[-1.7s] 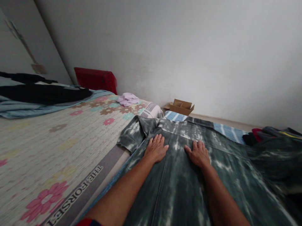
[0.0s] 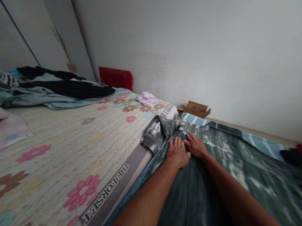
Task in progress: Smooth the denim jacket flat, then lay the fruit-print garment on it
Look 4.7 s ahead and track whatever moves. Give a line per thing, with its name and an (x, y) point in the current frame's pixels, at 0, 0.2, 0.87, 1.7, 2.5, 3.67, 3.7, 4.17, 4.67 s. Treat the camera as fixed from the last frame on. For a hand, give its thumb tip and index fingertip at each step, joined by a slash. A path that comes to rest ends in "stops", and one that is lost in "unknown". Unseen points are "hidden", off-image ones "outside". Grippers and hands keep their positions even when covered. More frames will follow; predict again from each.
green-grey tie-dye denim jacket: (216, 177) (216, 177) (216, 177) (216, 177) (216, 177) (216, 177) (216, 177) (216, 177) (209, 176)
left hand: (190, 151)/(182, 140) (191, 152)/(182, 141) (191, 152)/(182, 140) (191, 151)/(182, 140) (190, 153)/(182, 140) (187, 160)/(179, 146) (187, 160)/(179, 146) (184, 158)/(181, 149) (174, 138)/(171, 138)
right hand: (184, 141)/(185, 136) (186, 138)/(190, 134) (184, 138)/(186, 132) (183, 139)/(183, 133) (184, 141)/(187, 134) (184, 146)/(183, 138) (183, 146)/(181, 139) (181, 147)/(178, 141) (182, 147)/(179, 144)

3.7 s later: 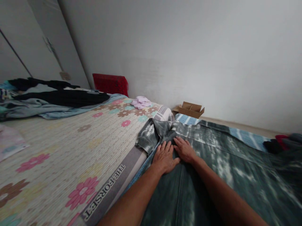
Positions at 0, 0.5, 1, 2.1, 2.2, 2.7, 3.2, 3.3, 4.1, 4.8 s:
left hand: (180, 158)/(173, 145) (177, 157)/(174, 148) (168, 138)/(165, 139) (173, 135)/(171, 134) (172, 135)/(169, 133) (170, 135)/(166, 133) (175, 134)/(175, 136) (175, 133)/(175, 135) (169, 135)/(166, 135) (167, 143)/(164, 141)
right hand: (176, 145)/(175, 139) (174, 146)/(172, 141) (175, 146)/(173, 144) (175, 145)/(174, 140) (175, 145)/(174, 141) (176, 146)/(174, 145) (176, 146)/(175, 144) (176, 145)/(175, 144) (173, 148)/(173, 141) (170, 146)/(172, 143)

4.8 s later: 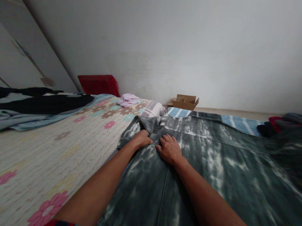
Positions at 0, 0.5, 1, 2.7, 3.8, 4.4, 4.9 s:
green-grey tie-dye denim jacket: (197, 166) (197, 165) (197, 165) (199, 173) (201, 175) stops
right hand: (156, 146)/(160, 142) (156, 145)/(160, 141) (157, 145)/(161, 136) (152, 151)/(158, 141) (155, 153)/(161, 142) (157, 178)/(159, 163) (153, 192)/(161, 167)

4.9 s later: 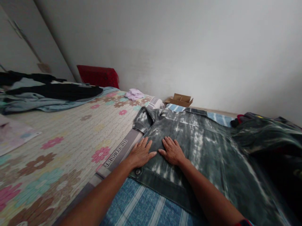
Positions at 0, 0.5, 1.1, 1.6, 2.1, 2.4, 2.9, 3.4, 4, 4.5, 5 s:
left hand: (156, 152)/(151, 142) (152, 155)/(147, 144) (161, 142)/(157, 135) (162, 144)/(155, 135) (162, 146)/(154, 136) (157, 145)/(155, 136) (155, 142)/(154, 134) (155, 142)/(153, 134) (155, 142)/(153, 135) (152, 142)/(154, 136) (163, 136)/(163, 131)

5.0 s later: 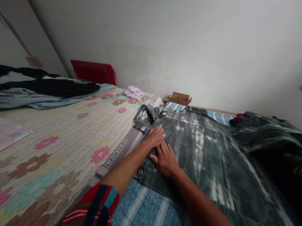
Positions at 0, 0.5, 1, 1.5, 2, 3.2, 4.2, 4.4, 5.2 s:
left hand: (165, 136)/(164, 131) (167, 131)/(163, 125) (170, 128)/(167, 123) (171, 125)/(168, 120) (172, 124)/(169, 119) (173, 123)/(169, 118) (169, 127)/(164, 121) unknown
right hand: (150, 156)/(157, 143) (150, 156)/(156, 145) (149, 156)/(155, 144) (148, 155)/(155, 143) (149, 155)/(155, 143) (151, 153)/(156, 142) (152, 150)/(158, 140) (152, 150)/(158, 141) (150, 153)/(157, 141)

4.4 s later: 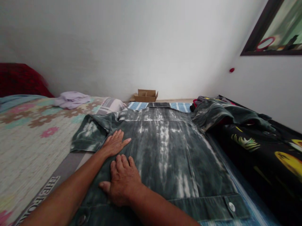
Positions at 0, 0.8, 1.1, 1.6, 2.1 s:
right hand: (98, 184)/(112, 162) (96, 189)/(110, 163) (97, 192)/(112, 167) (98, 205)/(115, 173) outside/(118, 186)

